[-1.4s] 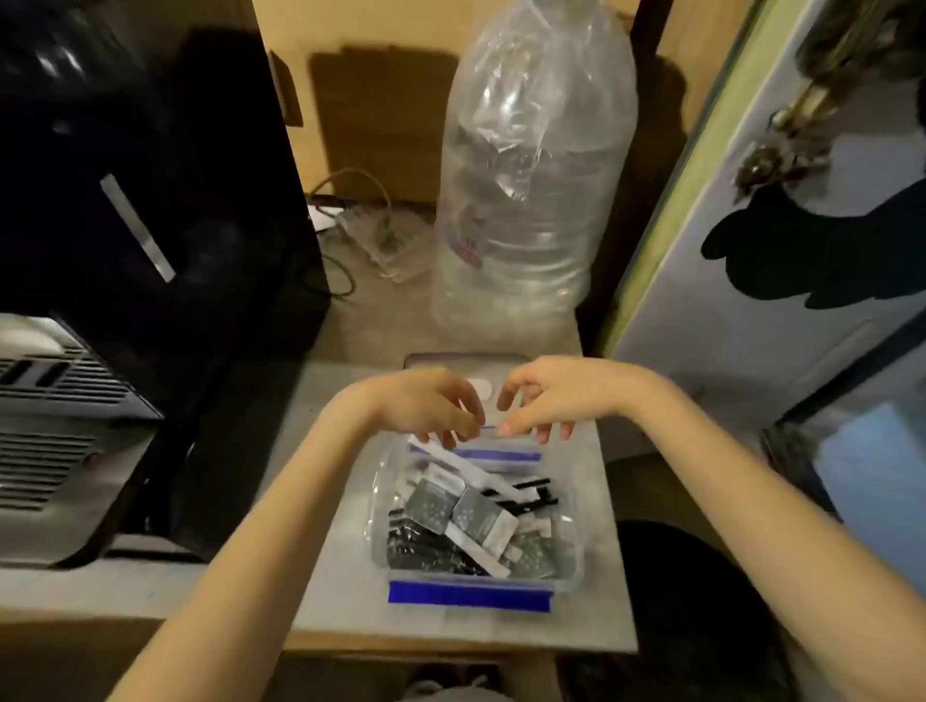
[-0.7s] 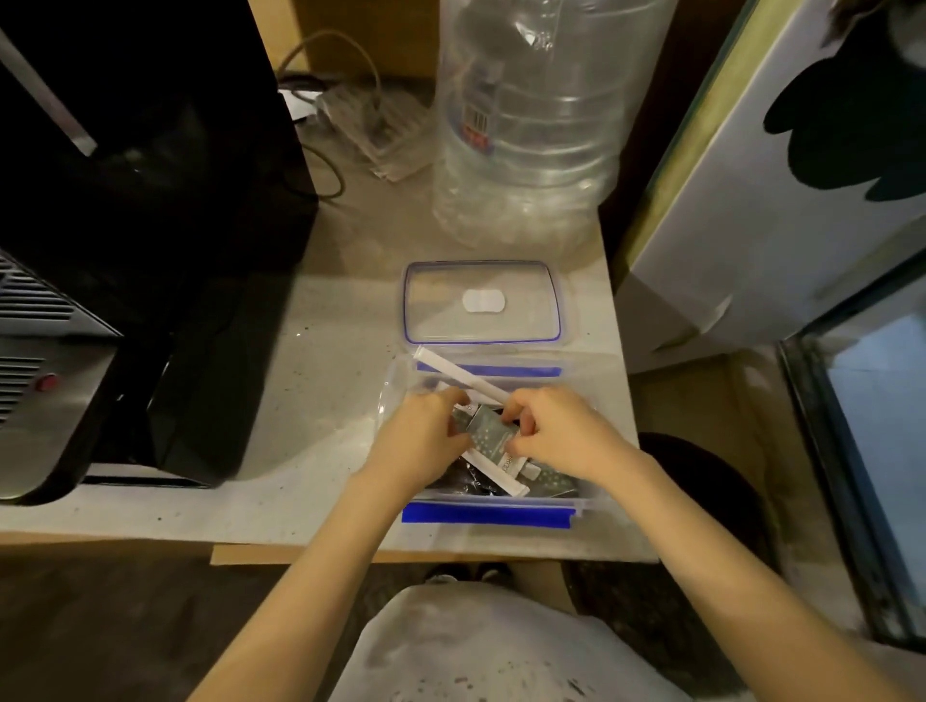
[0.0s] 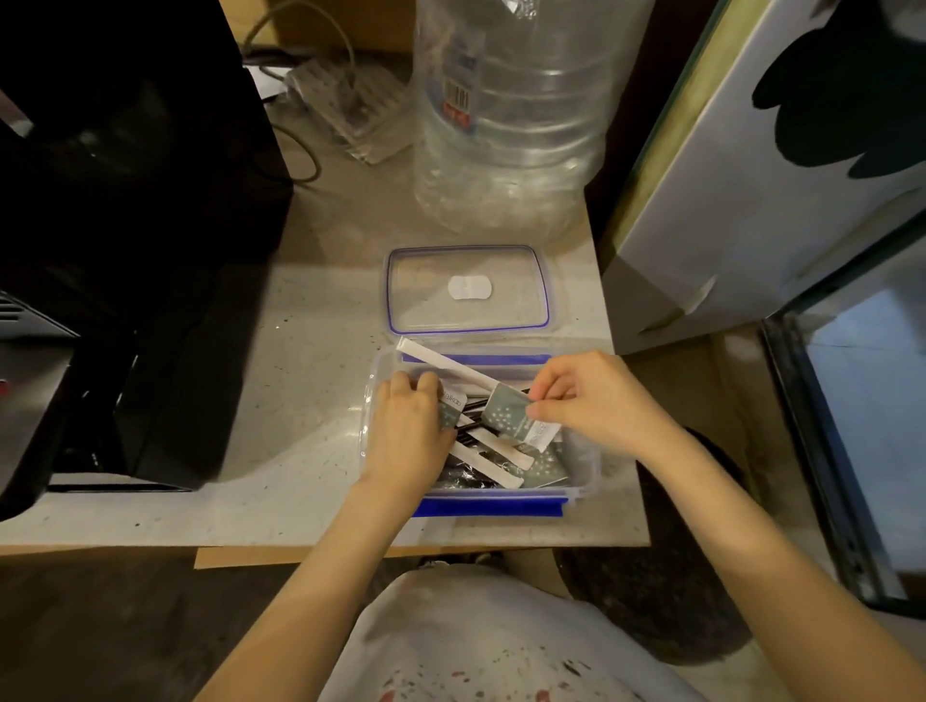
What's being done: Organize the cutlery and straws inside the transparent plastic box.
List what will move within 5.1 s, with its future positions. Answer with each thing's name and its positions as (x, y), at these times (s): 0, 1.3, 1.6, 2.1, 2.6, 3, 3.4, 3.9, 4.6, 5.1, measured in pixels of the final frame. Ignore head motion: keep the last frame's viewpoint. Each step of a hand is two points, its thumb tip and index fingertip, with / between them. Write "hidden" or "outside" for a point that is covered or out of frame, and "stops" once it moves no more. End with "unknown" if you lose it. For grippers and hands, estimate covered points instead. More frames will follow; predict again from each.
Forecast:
green and white sugar packet: (519, 417) (538, 453) stops
white paper-wrapped straw: (456, 369) (459, 371) (453, 366) (431, 373) (467, 385) (487, 369) stops
white paper-wrapped straw: (485, 465) (425, 428) (489, 467) (479, 467) (479, 416) (493, 401) (497, 365) hidden hidden hidden
white paper-wrapped straw: (501, 447) (501, 447) (501, 447) (501, 447) (501, 447) (501, 447) (501, 447) (501, 447) (487, 437) (484, 432)
bunch of black straws: (472, 417) (472, 417) (472, 417) (472, 417) (472, 417) (472, 417) (472, 417) (487, 395) (482, 404) (483, 406)
left hand: (451, 417)/(438, 379) (538, 453)/(527, 483) (486, 436)/(500, 425) (467, 442)/(472, 435) (454, 424)/(460, 416) (457, 411)/(466, 406) (450, 399)/(457, 401) (445, 401)/(450, 403) (460, 407)/(471, 400) (444, 412)/(444, 411)
right hand: (524, 414)/(524, 405) (518, 375)/(509, 378) (487, 382)/(487, 381) (468, 398)/(462, 393) (481, 403)/(479, 397) (501, 378)/(490, 372) (492, 428)/(487, 421) (514, 419)/(510, 412) stops

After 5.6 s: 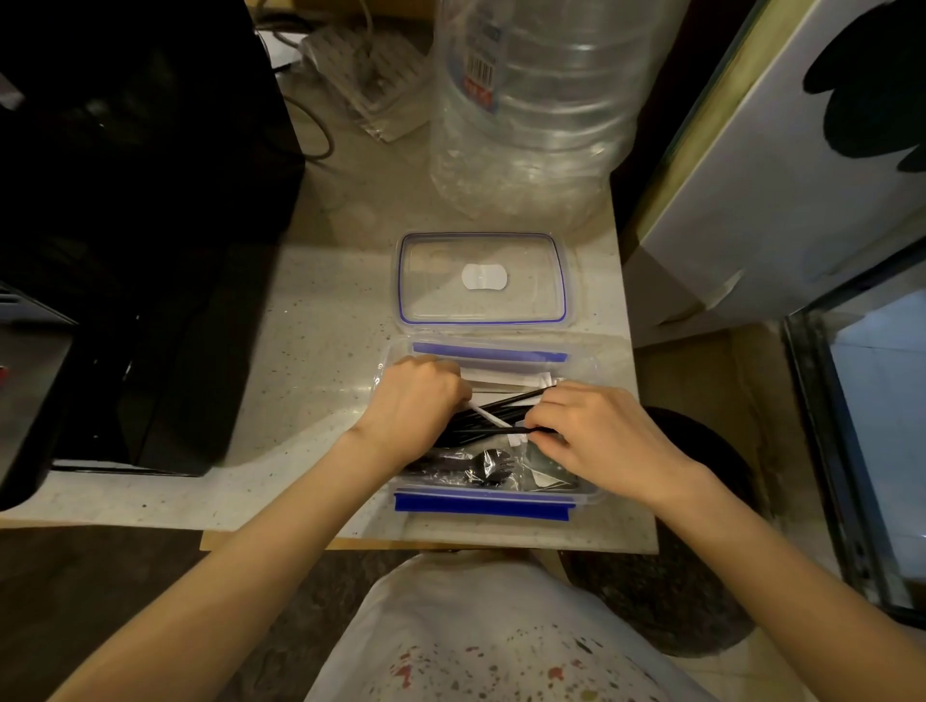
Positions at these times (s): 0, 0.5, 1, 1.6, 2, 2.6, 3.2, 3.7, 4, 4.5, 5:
green and white sugar packet: (546, 466) (537, 445) (541, 438) (551, 443) (552, 455) (548, 454) (548, 451) (551, 449) (561, 452) stops
white paper-wrapped straw: (488, 415) (508, 371) hidden hidden hidden hidden hidden hidden hidden hidden hidden
black plastic sporks in clear wrappers: (463, 468) (463, 468) (463, 468) (463, 468) (463, 468) (411, 457) (420, 454) (414, 451) (422, 442) (484, 469) (484, 469)
left hand: (442, 428)/(446, 423) (457, 388)/(470, 379) (455, 400)/(467, 390) (539, 447)/(527, 422) (546, 475)/(521, 476) (527, 433)/(508, 448) (528, 441)/(507, 447) (504, 430)/(503, 436) (521, 442)/(511, 458) (533, 443)/(547, 448) (547, 440)/(547, 422)
right hand: (530, 437)/(526, 431) (526, 422)/(524, 416) (544, 421)/(538, 409) (564, 434)/(571, 427) (545, 435)/(553, 424) (544, 444)/(541, 408) (541, 451)/(544, 424) (553, 441)/(557, 430) (561, 434)/(553, 421) (550, 446)/(544, 423) (571, 468)/(584, 438)

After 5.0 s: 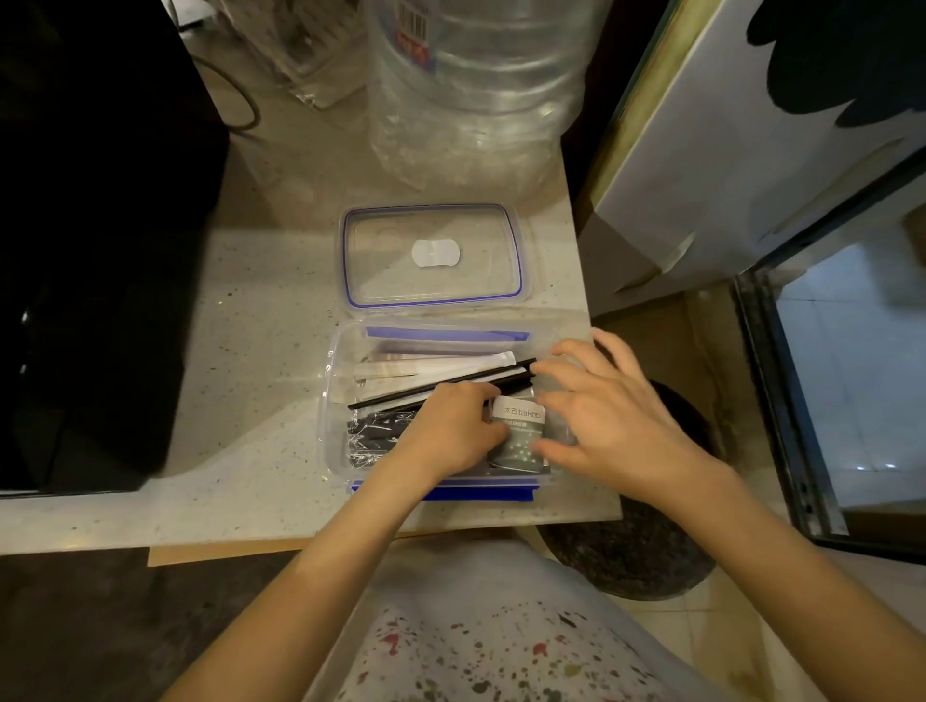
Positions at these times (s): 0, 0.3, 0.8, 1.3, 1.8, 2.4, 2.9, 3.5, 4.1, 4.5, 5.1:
green and white sugar packet: (517, 434) (517, 435) (517, 436) (508, 453) (508, 453) (508, 453) (508, 453) (508, 453) (520, 441) (510, 451) (510, 451)
bunch of black straws: (434, 392) (434, 392) (434, 392) (484, 385) (431, 402) (426, 409) (431, 417) (442, 403) stops
left hand: (508, 418)/(508, 400) (501, 415)/(506, 385) (484, 405)/(495, 382) (458, 397)/(474, 375) (393, 401)/(403, 394) (388, 403)/(401, 399) (407, 403)/(417, 406) (465, 425)/(467, 417) (510, 444)/(496, 449) (425, 387)/(427, 376) (414, 389)/(414, 379)
right hand: (533, 445)/(545, 413) (515, 457)/(516, 411) (504, 420)/(519, 409) (517, 406)/(505, 405) (454, 422)/(451, 393) (459, 413)/(456, 400) (456, 435)/(454, 429) (519, 416)/(514, 395) (522, 450)/(521, 427) (516, 387)/(511, 385) (500, 394)/(483, 384)

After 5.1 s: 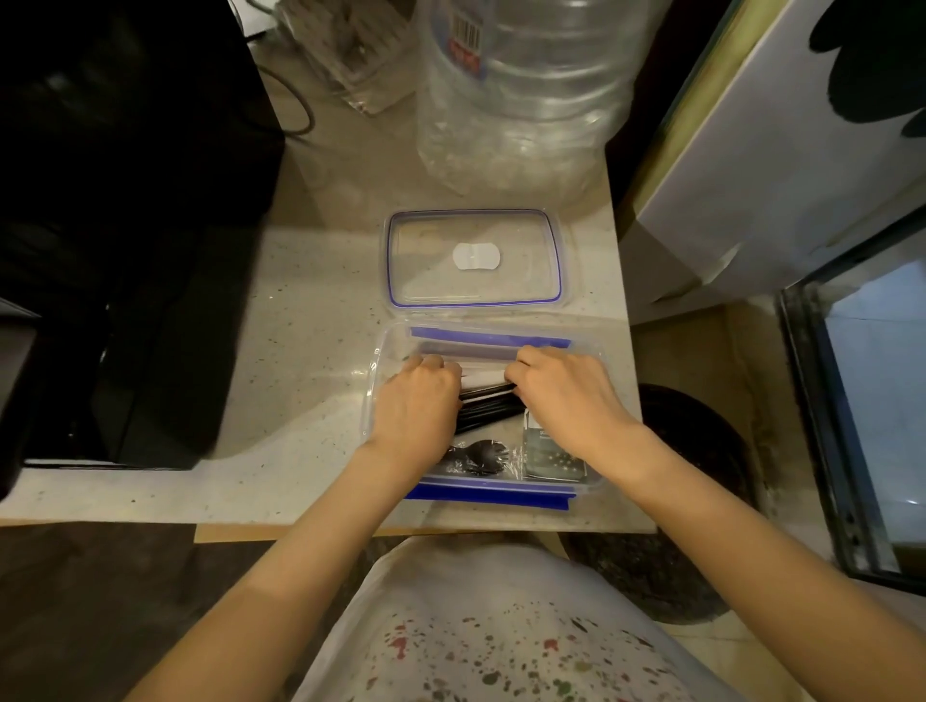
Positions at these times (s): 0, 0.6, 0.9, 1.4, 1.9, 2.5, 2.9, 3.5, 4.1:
white paper-wrapped straw: (483, 372) (483, 372) (483, 372) (463, 372) (455, 369) (465, 365) (496, 363) (512, 367) (504, 368)
bunch of black straws: (486, 405) (487, 415) (486, 416) (475, 419) (467, 417) (487, 410) stops
left hand: (451, 389)/(451, 379) (458, 397)/(465, 389) (451, 395)/(464, 396) (444, 406)/(456, 417) (445, 406)/(450, 427) (434, 387)/(451, 373) (430, 359)/(444, 351) (464, 370)/(473, 357) (459, 369)/(464, 374)
right hand: (535, 399)/(519, 388) (523, 398)/(515, 393) (508, 392)/(505, 386) (497, 380)/(495, 373) (524, 405)/(513, 396) (527, 431)/(516, 409) (563, 364)/(552, 341) (549, 394)/(535, 377) (553, 381)/(540, 359)

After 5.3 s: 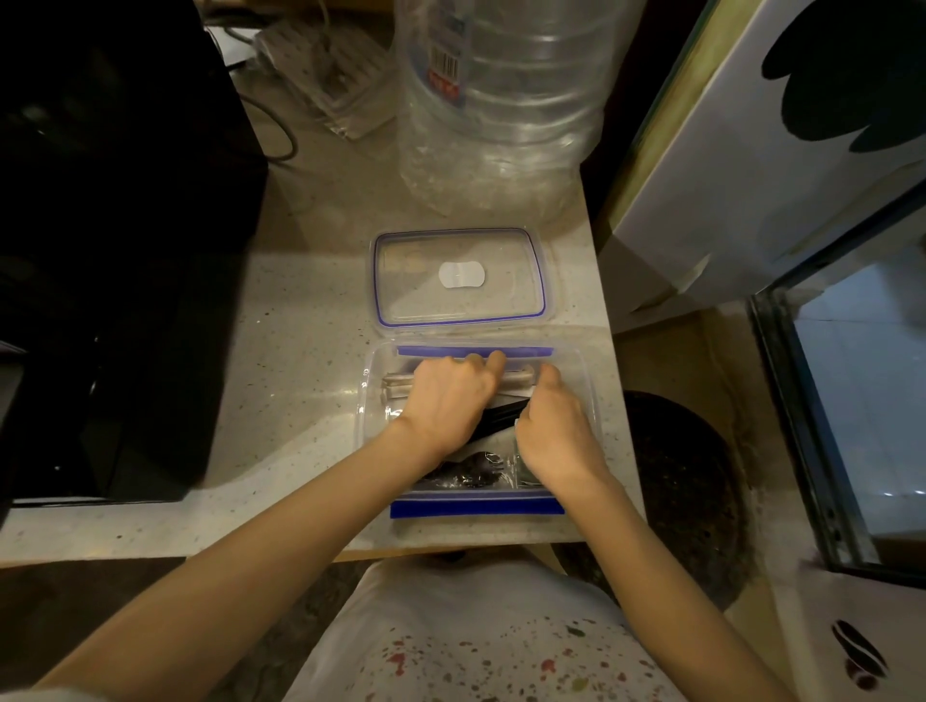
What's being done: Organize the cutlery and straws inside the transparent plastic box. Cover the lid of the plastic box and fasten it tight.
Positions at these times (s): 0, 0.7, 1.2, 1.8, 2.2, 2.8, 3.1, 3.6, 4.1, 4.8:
clear plastic lid with blue seal: (460, 275) (460, 275) (460, 275) (460, 275) (460, 275) (460, 275) (460, 275) (464, 273) (485, 300) (490, 405)
white paper-wrapped straw: (506, 381) (501, 377) (458, 383) (458, 383) (470, 383) (461, 383) (461, 383) (461, 383) (461, 383) hidden
bunch of black straws: (495, 420) (491, 414) (479, 421) (471, 427) stops
left hand: (447, 426)/(464, 396) (436, 437)/(454, 399) (445, 412)/(445, 405) (437, 416)/(443, 418) (412, 442)/(433, 403) (392, 295)/(401, 284) (382, 288)/(364, 278) (374, 296)/(369, 282) (383, 299)/(368, 261) (460, 515)/(405, 389)
right hand: (530, 402)/(539, 355) (538, 393)/(529, 357) (536, 389)/(510, 357) (496, 414)/(486, 414) (512, 398)/(497, 372) (575, 281)/(562, 265) (566, 294)/(573, 282) (564, 292)/(554, 297) (613, 280)/(591, 273) (568, 385)/(581, 337)

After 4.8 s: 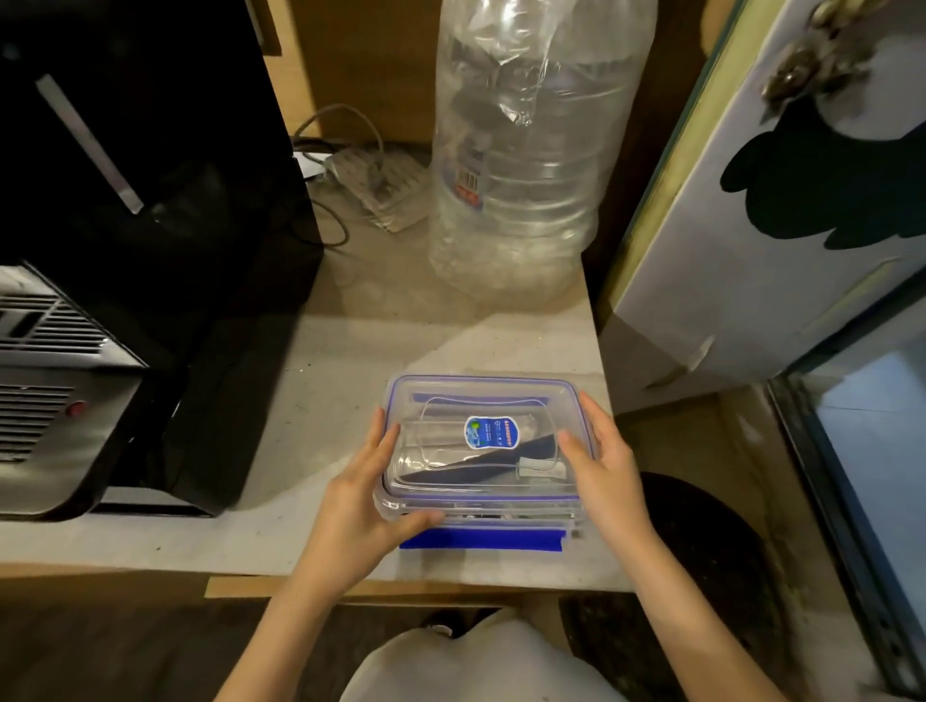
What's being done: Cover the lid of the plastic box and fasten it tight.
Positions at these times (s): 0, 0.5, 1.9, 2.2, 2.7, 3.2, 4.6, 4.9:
clear plastic lid with blue seal: (489, 437) (484, 448) stops
left hand: (457, 525)/(418, 412) (433, 526)/(387, 426) (454, 554)/(457, 475) (448, 565)/(456, 480) (444, 550)/(451, 489) (472, 475)/(454, 436) (465, 393)/(447, 373) (461, 394)/(445, 376)
right hand: (562, 431)/(575, 391) (559, 443)/(577, 399) (484, 544)/(495, 474) (500, 562)/(499, 477) (500, 538)/(494, 474) (508, 482)/(499, 452) (503, 394)/(514, 370) (502, 394)/(513, 381)

